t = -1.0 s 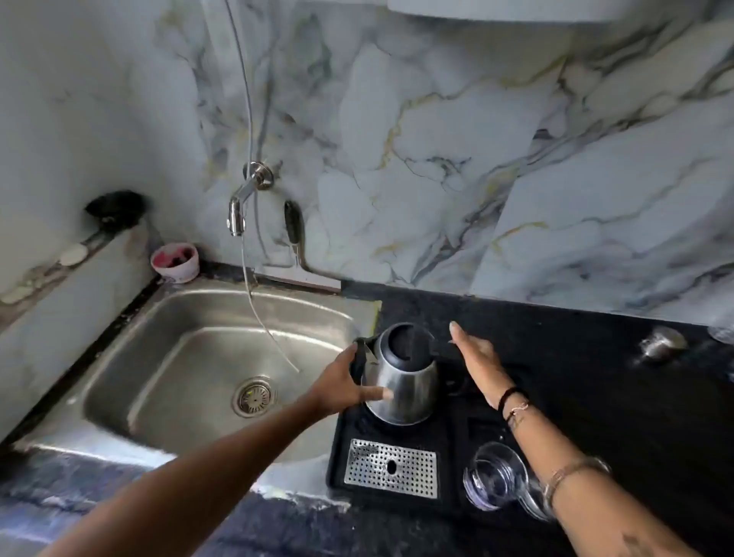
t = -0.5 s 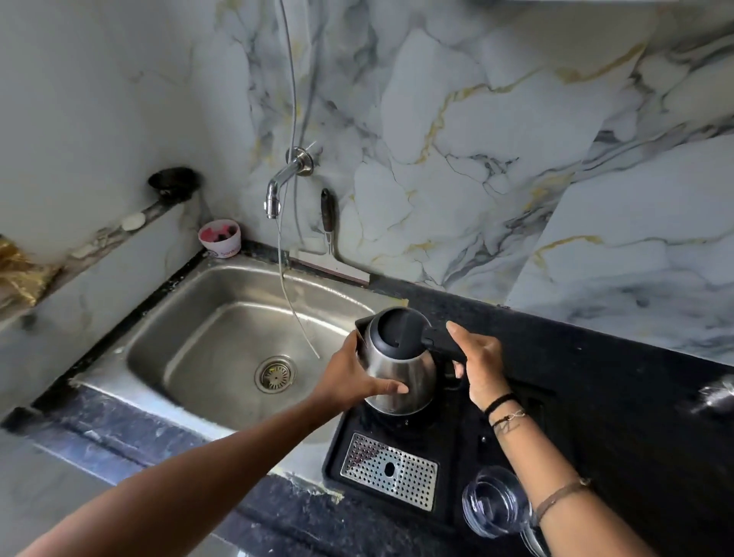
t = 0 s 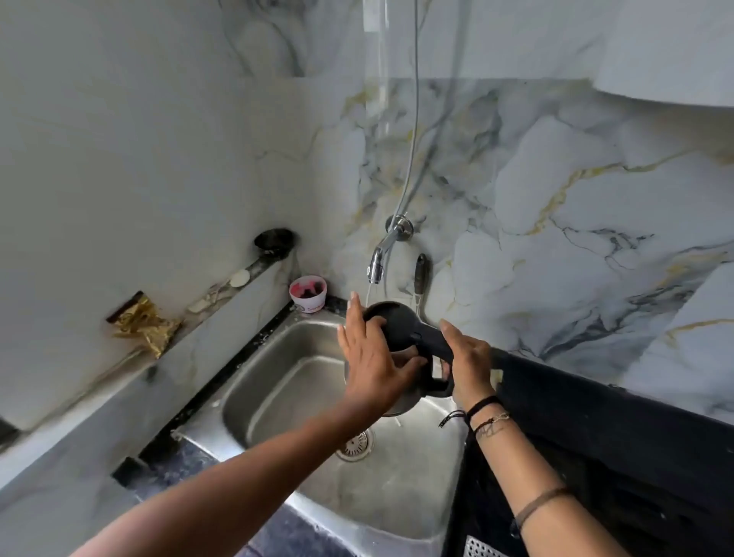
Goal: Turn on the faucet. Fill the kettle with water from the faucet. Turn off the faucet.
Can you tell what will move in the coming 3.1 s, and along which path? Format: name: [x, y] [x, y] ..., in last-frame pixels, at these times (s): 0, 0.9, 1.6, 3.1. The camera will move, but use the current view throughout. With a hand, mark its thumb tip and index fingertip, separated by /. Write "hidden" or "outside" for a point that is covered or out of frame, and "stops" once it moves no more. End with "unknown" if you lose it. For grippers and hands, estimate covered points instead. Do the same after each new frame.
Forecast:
steel electric kettle with black lid and handle: [396, 358] [361, 339] [359, 321] [424, 353]
left hand: [420, 360]/[387, 332] [373, 267]/[361, 274] [387, 271]/[369, 278] [422, 379]/[420, 292]
right hand: [440, 321]/[439, 344] [402, 322]/[398, 335] [403, 303]/[400, 317] [472, 324]/[473, 350]

